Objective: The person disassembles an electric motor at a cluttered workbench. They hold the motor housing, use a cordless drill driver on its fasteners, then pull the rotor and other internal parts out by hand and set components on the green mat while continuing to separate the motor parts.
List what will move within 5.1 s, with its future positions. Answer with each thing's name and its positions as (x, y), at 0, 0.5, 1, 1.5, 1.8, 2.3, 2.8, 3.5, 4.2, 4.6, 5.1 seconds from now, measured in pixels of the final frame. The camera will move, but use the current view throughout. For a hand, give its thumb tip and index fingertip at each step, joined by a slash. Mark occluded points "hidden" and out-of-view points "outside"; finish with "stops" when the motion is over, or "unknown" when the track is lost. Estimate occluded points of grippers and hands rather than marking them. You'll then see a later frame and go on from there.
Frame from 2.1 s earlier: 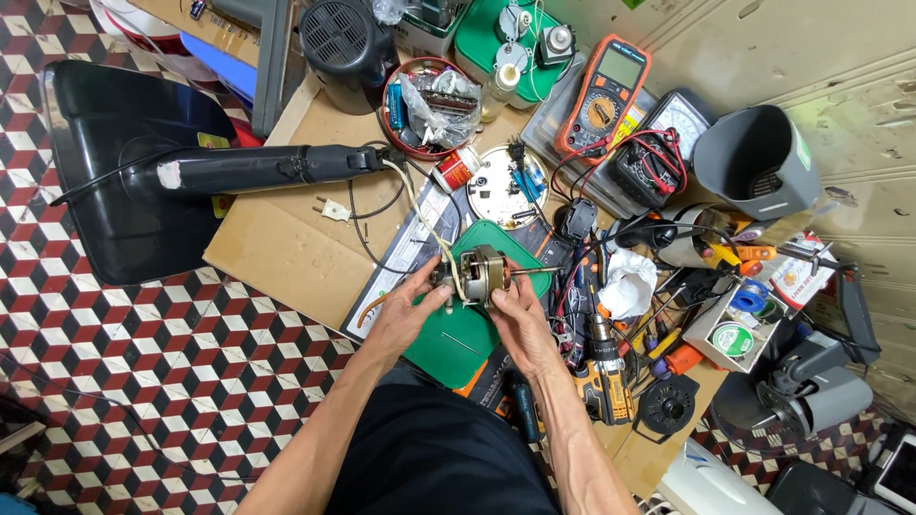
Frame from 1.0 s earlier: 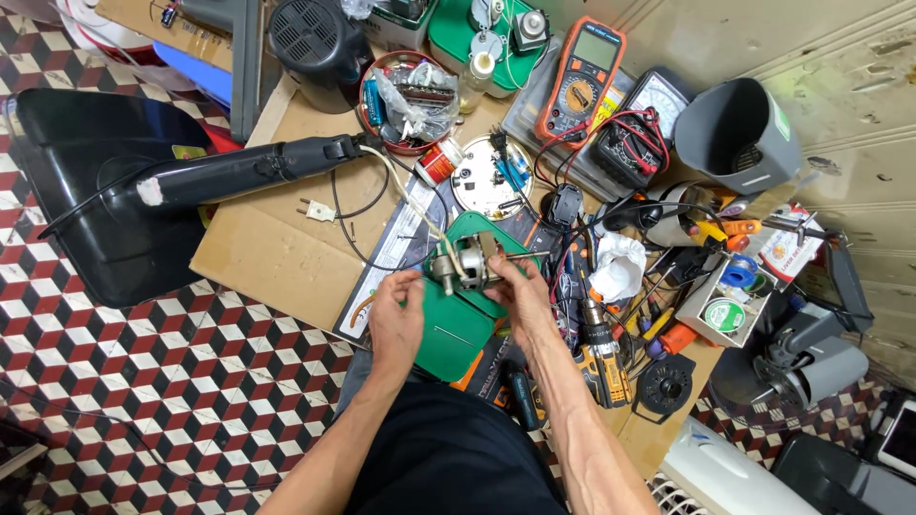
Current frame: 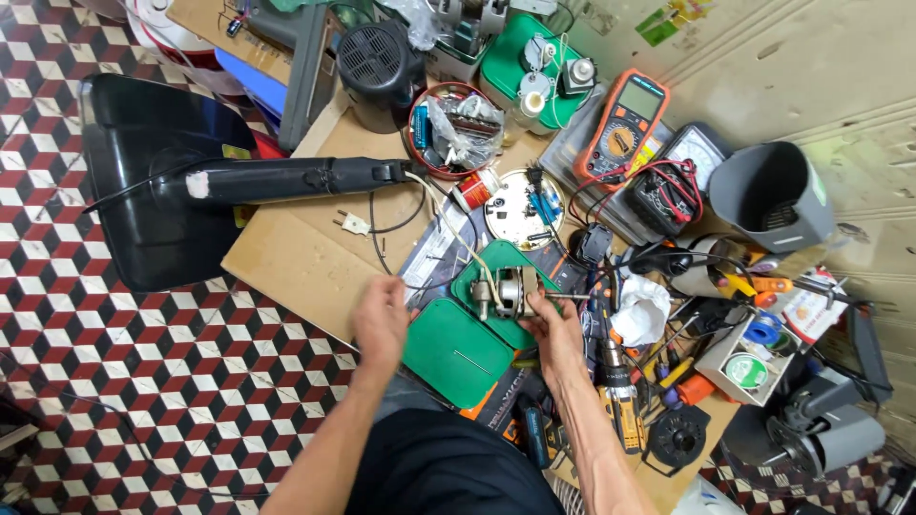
metal electric fan motor: (508, 292) (508, 301) (514, 305) (516, 304) (516, 304) (516, 304) (516, 304) (525, 296) (457, 208) (415, 203) (411, 206)
bunch of small dark screws: hidden hidden hidden hidden hidden (514, 242) hidden hidden (516, 299) (513, 270) (513, 270)
left hand: (402, 286)/(397, 283) (377, 254)/(369, 248) (404, 261)/(400, 259) (428, 275)/(429, 271) (432, 274)/(432, 266) (514, 251)/(514, 237) (525, 254)/(535, 249) (529, 334)/(552, 277) (448, 196)/(451, 200) (379, 179)/(415, 179) (370, 178)/(402, 191)
right hand: (536, 296)/(542, 296) (531, 313)/(536, 307) (536, 326)/(541, 318) (531, 376)/(542, 362) (480, 372)/(492, 358) (504, 353)/(514, 347) (563, 356)/(555, 356) (544, 360)/(538, 356) (512, 299)/(508, 286) (388, 240)/(454, 211) (395, 217)/(444, 200)

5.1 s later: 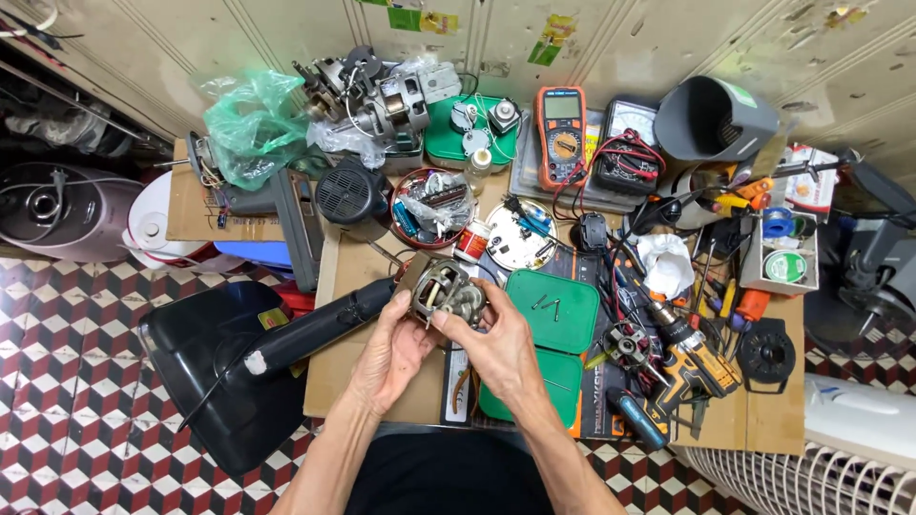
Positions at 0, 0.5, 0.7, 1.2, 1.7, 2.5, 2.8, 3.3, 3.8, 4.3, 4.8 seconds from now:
metal electric fan motor: (441, 292) (432, 299) (434, 301) (446, 302) (465, 305) (478, 308) (492, 308) (498, 311) (495, 316) (501, 321) (499, 322)
left hand: (403, 294)/(430, 288) (386, 288)/(432, 278) (391, 283)/(430, 278) (406, 283)/(426, 274) (434, 290)/(445, 288) (458, 293)/(459, 289) (474, 300)/(474, 298) (484, 301)/(476, 298) (475, 308)/(474, 306) (485, 311)/(479, 308) (479, 314)/(479, 314)
right hand: (440, 318)/(468, 280) (429, 327)/(462, 286) (428, 329)/(459, 287) (453, 327)/(472, 289) (488, 340)/(495, 290) (504, 342)/(509, 298) (517, 344)/(518, 306) (526, 348)/(525, 307) (520, 352)/(522, 313) stops

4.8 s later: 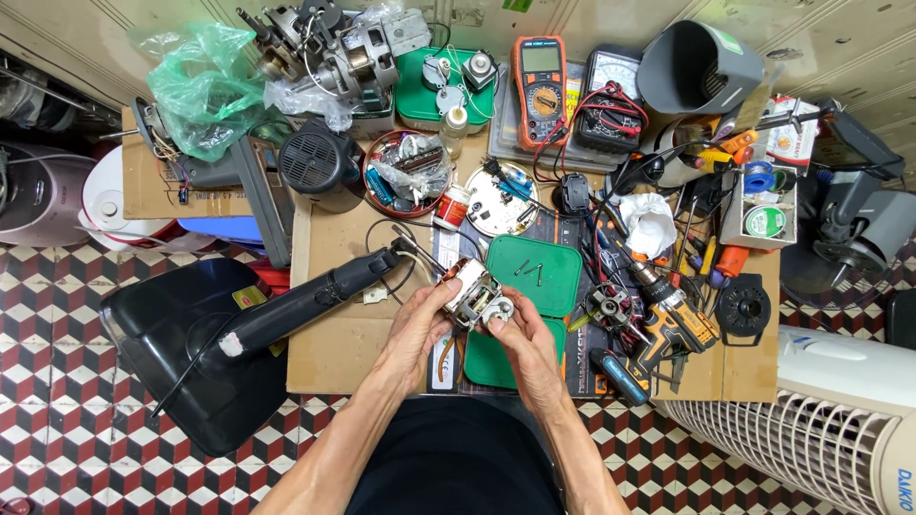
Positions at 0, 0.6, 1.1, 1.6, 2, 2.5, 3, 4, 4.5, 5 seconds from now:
metal electric fan motor: (475, 293) (483, 300) (513, 309) (518, 310) (524, 309) (550, 311) (551, 307) (551, 309) (541, 296) (539, 290)
left hand: (451, 287)/(454, 287) (466, 294)/(457, 284) (530, 340)/(489, 284) (534, 345)/(489, 282) (541, 318)/(504, 278) (566, 343)/(550, 260) (545, 288)/(541, 280) (528, 278)/(542, 249) (531, 335)/(528, 274) (534, 313)/(525, 265)
right hand: (496, 321)/(499, 288) (507, 331)/(504, 294) (559, 315)/(521, 293) (558, 313)/(521, 293) (571, 319)/(541, 300) (563, 319)/(550, 311) (572, 312)/(556, 304) (583, 310)/(557, 307) (572, 284)/(552, 288) (569, 268)/(553, 314)

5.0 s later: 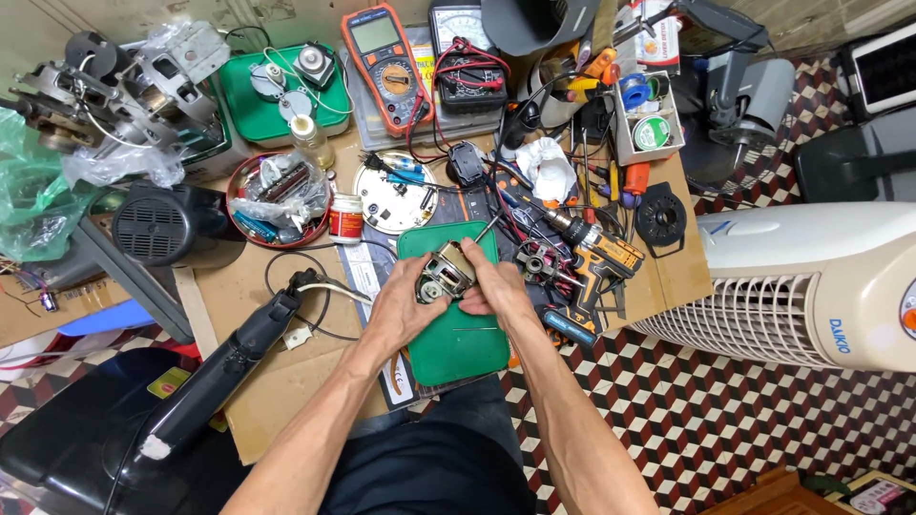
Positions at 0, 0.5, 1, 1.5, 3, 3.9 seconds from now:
left hand: (446, 299)/(425, 252) (450, 290)/(430, 256) (442, 298)/(424, 261) (450, 275)/(433, 245) (464, 305)/(430, 271) (418, 306)/(398, 291)
right hand: (467, 243)/(471, 290) (494, 279)/(479, 283) (487, 278)/(478, 277) (493, 258)/(471, 274) (553, 296)/(511, 295) (515, 296)/(507, 299)

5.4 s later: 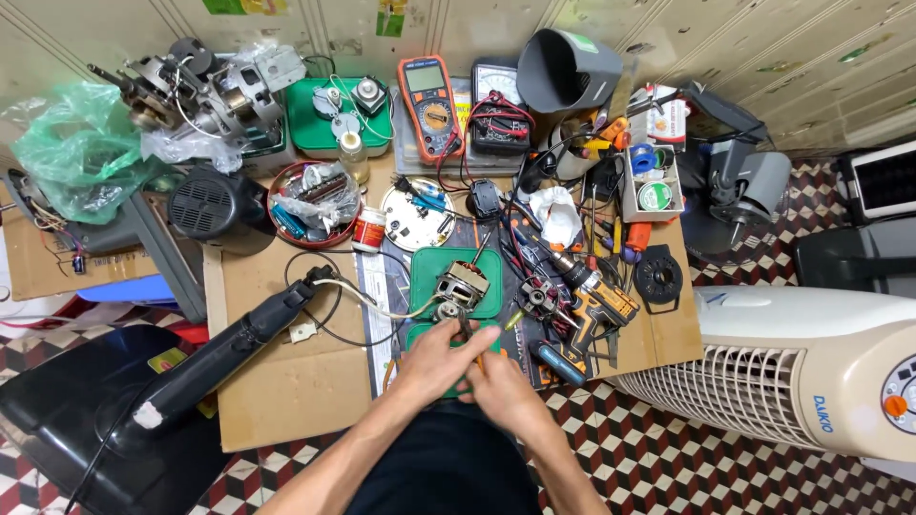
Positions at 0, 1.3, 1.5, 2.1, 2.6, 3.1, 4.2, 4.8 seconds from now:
orange-handled pliers: (472, 348) (482, 331) stops
left hand: (489, 337)/(474, 328) (446, 296)/(443, 288) (447, 296)/(444, 288) (450, 297)/(448, 288) stops
right hand: (463, 364)/(453, 358) (469, 325)/(483, 356) (471, 325)/(472, 346) (473, 325)/(475, 349) (471, 324)/(473, 351) (473, 330)/(469, 352) (476, 331)/(473, 355) (479, 333)/(477, 353)

